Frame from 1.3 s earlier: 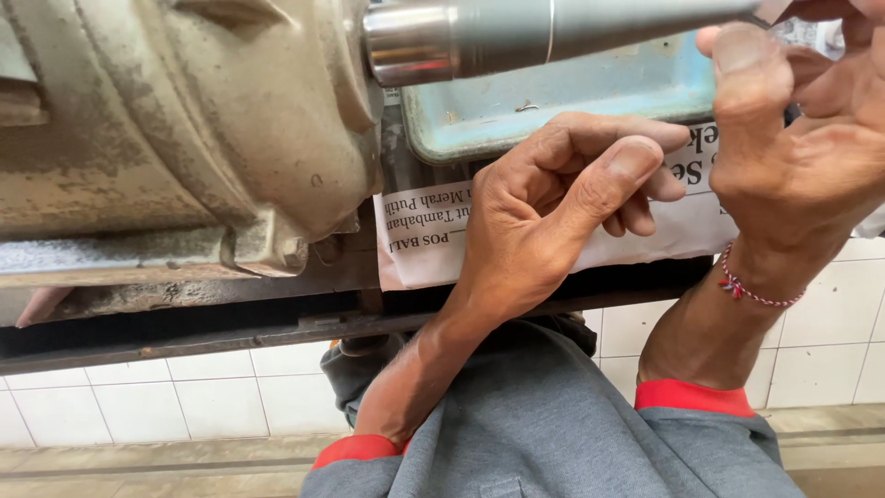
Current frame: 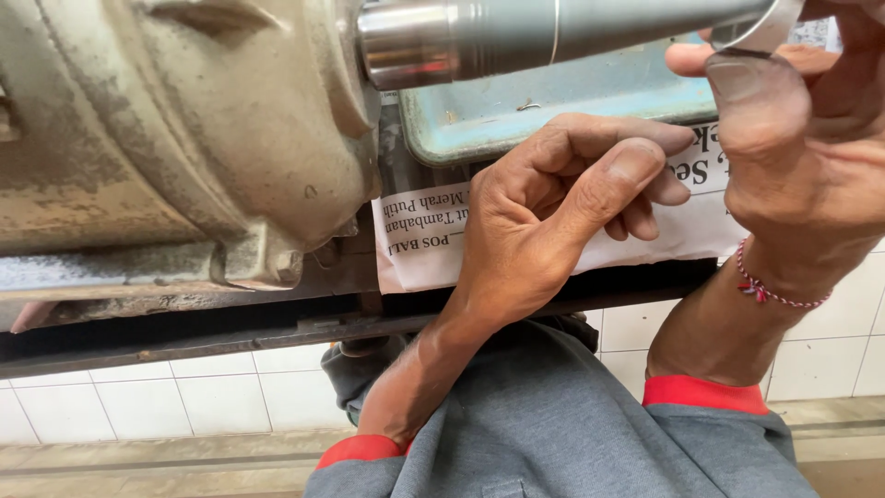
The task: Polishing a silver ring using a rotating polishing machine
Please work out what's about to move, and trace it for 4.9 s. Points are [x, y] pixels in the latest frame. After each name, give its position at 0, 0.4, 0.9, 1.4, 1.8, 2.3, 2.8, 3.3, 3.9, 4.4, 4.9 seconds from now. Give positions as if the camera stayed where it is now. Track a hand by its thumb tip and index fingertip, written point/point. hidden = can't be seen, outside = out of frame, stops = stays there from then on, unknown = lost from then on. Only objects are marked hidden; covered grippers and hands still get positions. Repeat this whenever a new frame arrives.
silver ring: [759, 22] [746, 26] [753, 23] [763, 16] [765, 20] [764, 23] [797, 15] [851, 18] [807, 14] [783, 14] [778, 17]
right hand: [749, 38]/[728, 55] [745, 36]/[745, 32] [763, 39]/[702, 54] [768, 28]/[731, 19] [768, 34]/[707, 46] [772, 37]/[702, 76] [794, 43]/[709, 72] [823, 51]/[812, 32] [790, 48]/[757, 55] [757, 52]/[707, 68] [769, 68]/[692, 49]

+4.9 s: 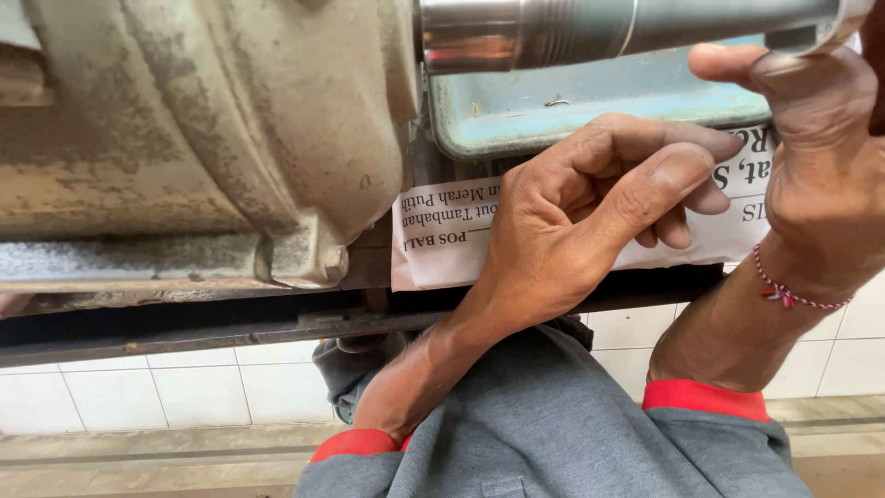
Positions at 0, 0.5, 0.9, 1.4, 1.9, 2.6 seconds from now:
silver ring: [821, 22] [813, 28] [843, 16] [820, 30] [838, 24] [836, 25]
right hand: [810, 73]/[728, 50] [802, 49]/[765, 52] [824, 49]/[808, 32] [784, 63]/[738, 71] [820, 86]/[731, 41] [822, 101]/[736, 38]

